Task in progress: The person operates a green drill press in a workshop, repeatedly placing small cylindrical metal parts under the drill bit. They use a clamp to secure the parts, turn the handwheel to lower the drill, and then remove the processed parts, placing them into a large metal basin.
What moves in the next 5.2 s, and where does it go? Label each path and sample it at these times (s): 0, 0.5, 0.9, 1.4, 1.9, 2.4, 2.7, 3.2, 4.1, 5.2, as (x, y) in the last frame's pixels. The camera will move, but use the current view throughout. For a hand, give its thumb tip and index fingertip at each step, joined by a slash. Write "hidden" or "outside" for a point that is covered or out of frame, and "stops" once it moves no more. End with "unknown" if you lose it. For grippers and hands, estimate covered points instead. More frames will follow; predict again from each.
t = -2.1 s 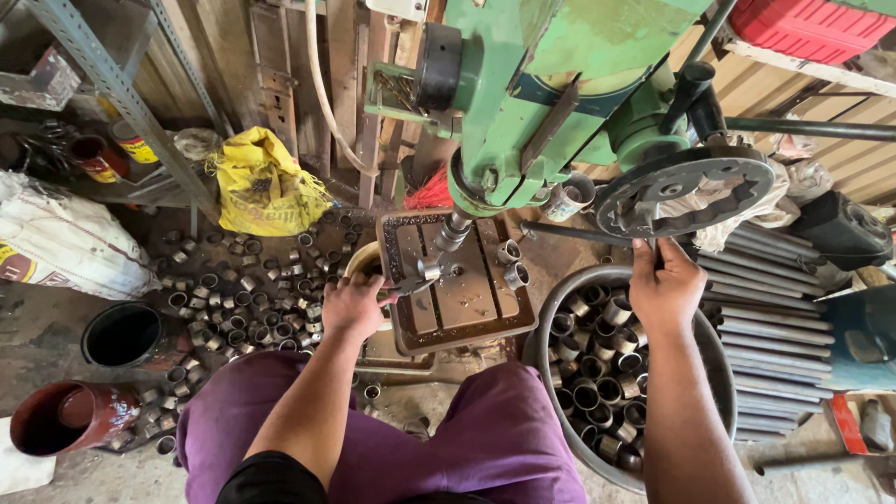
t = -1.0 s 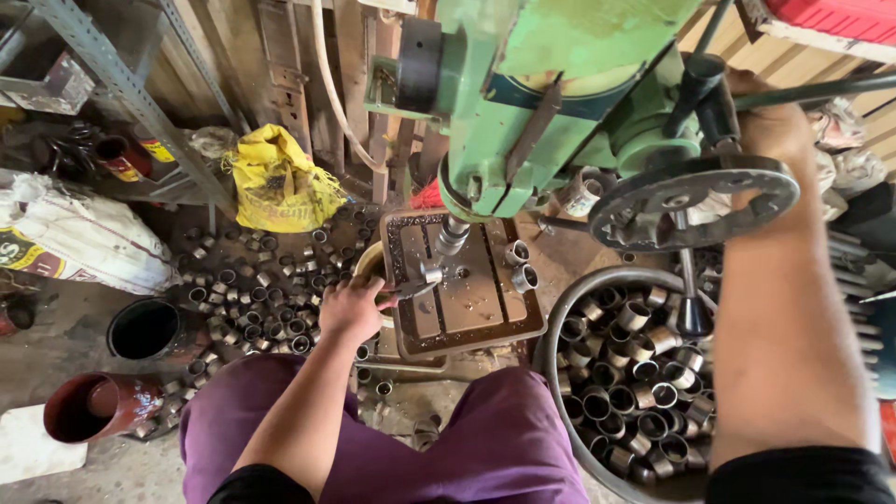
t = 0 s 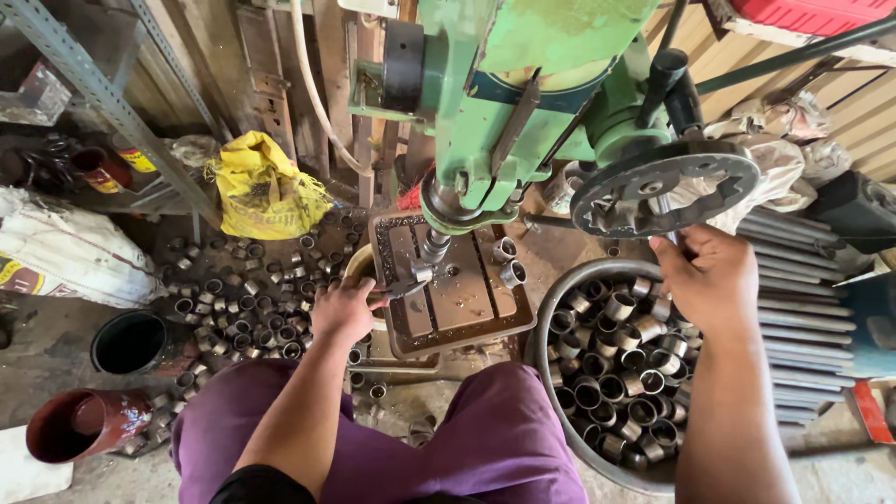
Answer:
drill press feed handwheel with levers: (664, 190) (671, 188) (675, 176) (675, 176) (675, 176) (675, 176) (675, 176) (675, 176) (675, 176) (683, 187)
red-handled pliers: (396, 290) (398, 288) (393, 286) (389, 286) (307, 282) (282, 298) (360, 315) (464, 329) (404, 290) (402, 288)
short steel sleeve: (421, 272) (425, 270) (420, 267) (417, 269) (340, 264) hidden hidden hidden hidden hidden
short steel sleeve: hidden hidden hidden hidden hidden (650, 316) (596, 306) (518, 314) (433, 271) (432, 269)
left hand: (387, 299)/(371, 288) (389, 298)/(373, 284) (382, 297)/(366, 290) (371, 307)/(365, 286) (308, 295)/(289, 283) (277, 326)/(274, 296) (331, 341)/(335, 328) (421, 352)/(438, 339) (388, 300)/(376, 293) (393, 294)/(380, 284)
right hand: (653, 243)/(657, 238) (650, 239)/(649, 243) (707, 250)/(732, 221) (781, 293)/outside (643, 345)/(656, 320) (629, 323)/(635, 317) (613, 304)/(611, 294) (524, 325)/(524, 292) (615, 324)/(616, 304) (704, 259)/(702, 231)

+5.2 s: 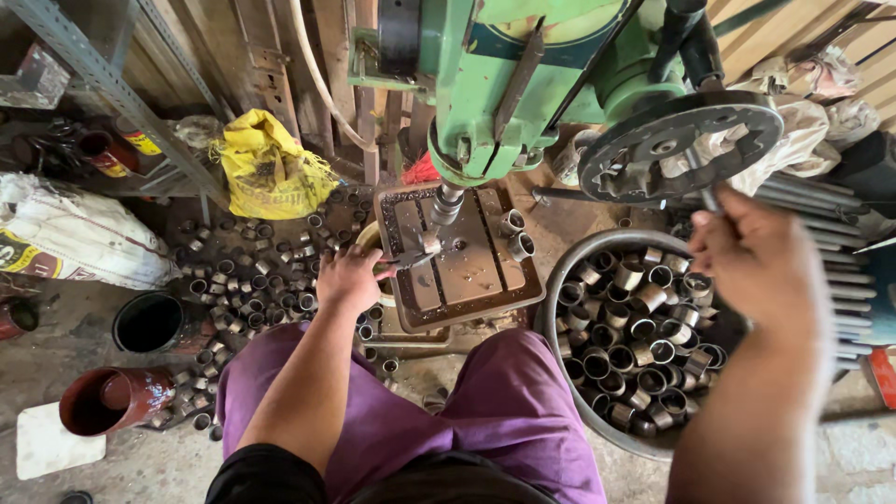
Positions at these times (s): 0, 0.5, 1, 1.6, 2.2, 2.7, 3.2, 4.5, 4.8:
right hand: (702, 221)/(699, 194) (671, 218)/(665, 204) (652, 213)/(649, 200) (648, 212)/(649, 199) (646, 210)/(648, 200) (641, 208)/(646, 200) (640, 203)/(634, 215) (723, 61)/(704, 33) (675, 206)/(676, 162)

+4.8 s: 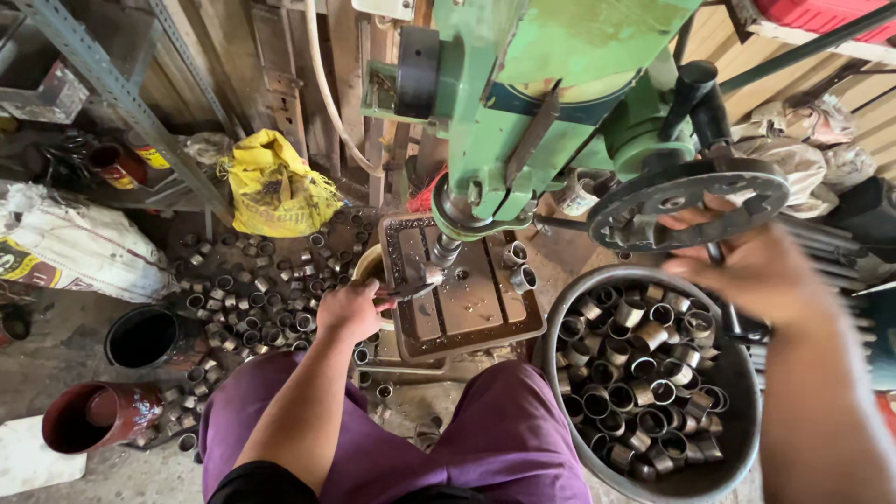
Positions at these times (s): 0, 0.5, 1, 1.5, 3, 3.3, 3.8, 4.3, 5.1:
red-handled pliers: (403, 293) (402, 289) (406, 291) (400, 287) (288, 312) (346, 290) (477, 366) (463, 352) (409, 295)
short steel sleeve: (433, 274) (431, 273) (434, 275) (430, 270) (311, 318) hidden hidden hidden hidden
short steel sleeve: hidden hidden hidden hidden (608, 338) (583, 336) (518, 335) (503, 331) (437, 275)
left hand: (388, 305)/(376, 297) (387, 303)/(373, 295) (381, 304)/(375, 301) (388, 304)/(371, 296) (292, 309)/(264, 305) (324, 335)/(338, 317) (442, 402)/(476, 392) (430, 387)/(449, 380) (398, 302)/(386, 286)
right hand: (686, 249)/(688, 205) (670, 252)/(671, 244) (643, 245)/(640, 247) (778, 285)/(884, 266) (629, 343)/(623, 325) (603, 324)/(587, 314) (540, 344)/(536, 310) (525, 341)/(526, 297) (765, 254)/(767, 239)

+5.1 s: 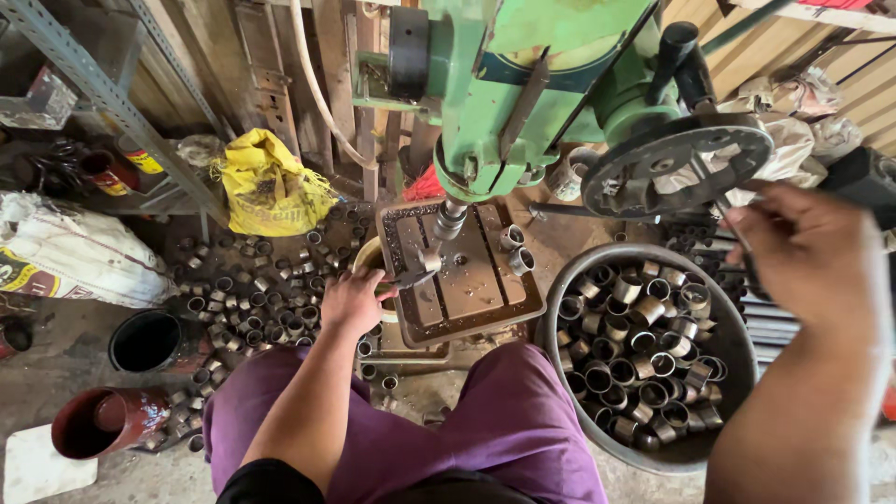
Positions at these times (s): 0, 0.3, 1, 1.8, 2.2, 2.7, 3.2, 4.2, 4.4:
right hand: (741, 213)/(742, 199) (726, 223)/(722, 207) (698, 232)/(699, 228) (649, 227)/(656, 240) (642, 229)/(648, 222) (641, 225)/(645, 223) (638, 221)/(642, 233) (624, 210)/(621, 199) (660, 153)/(662, 135)

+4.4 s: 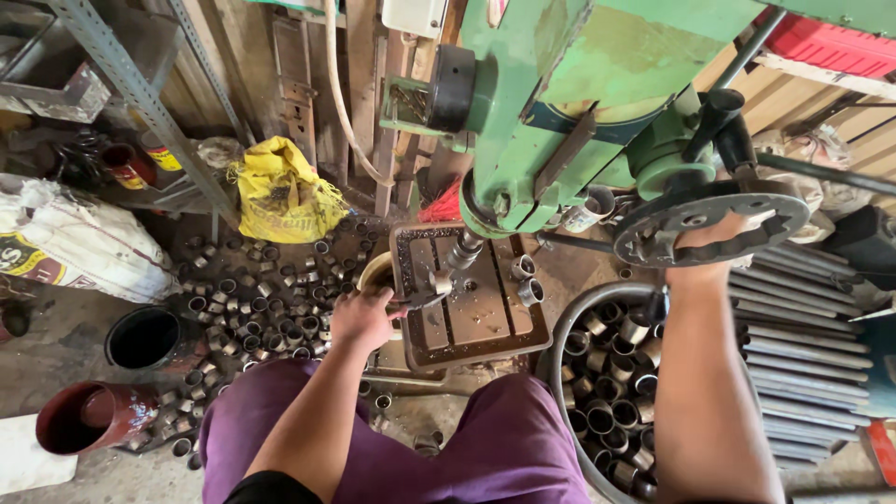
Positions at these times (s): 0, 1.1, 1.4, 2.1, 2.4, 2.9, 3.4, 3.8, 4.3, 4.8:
drill press feed handwheel with levers: (710, 221) (695, 220) (697, 221) (732, 217) stops
red-handled pliers: (413, 301) (409, 300) (409, 298) (411, 295) (409, 295) (368, 299) (300, 298) (404, 331) (476, 354) (472, 358)
short steel sleeve: (440, 283) (436, 284) (437, 283) (437, 279) (438, 278) (396, 281) hidden hidden hidden hidden
short steel sleeve: hidden hidden hidden hidden hidden hidden (629, 388) (558, 346) (521, 348) (508, 348)
left hand: (404, 312)/(387, 302) (397, 311)/(385, 297) (398, 308)/(384, 297) (398, 307)/(385, 297) (402, 309)/(383, 295) (348, 317)/(344, 309) (302, 311)/(271, 300) (359, 358)/(392, 354) (425, 382)/(449, 374) (423, 384)/(442, 367)
right hand: (678, 197)/(680, 179) (677, 271)/(674, 245) (675, 265)/(671, 261) (784, 322)/outside (745, 327)/outside (600, 396)/(614, 373) (612, 388)/(633, 377) (562, 360)/(563, 333) (528, 366)/(531, 335) (519, 370)/(518, 346)

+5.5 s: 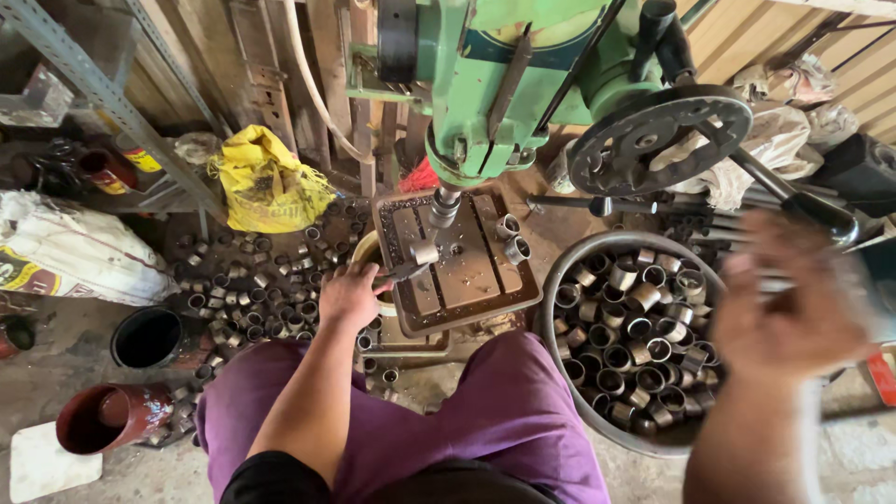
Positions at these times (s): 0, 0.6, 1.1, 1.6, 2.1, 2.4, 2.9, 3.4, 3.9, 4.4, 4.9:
drill press feed handwheel with levers: (658, 140) (672, 148) (670, 148) (668, 152) (665, 151) (666, 152) (669, 152) (672, 152) (674, 148) (679, 150) (678, 158)
right hand: (722, 251)/(736, 224) (695, 228)/(695, 221) (654, 214)/(652, 218) (658, 214)/(658, 219) (636, 211)/(636, 215) (636, 210)/(638, 219) (638, 206)/(641, 224) (647, 210)/(652, 211) (632, 203)/(637, 212) (616, 194)/(613, 202) (681, 53)/(645, 53)

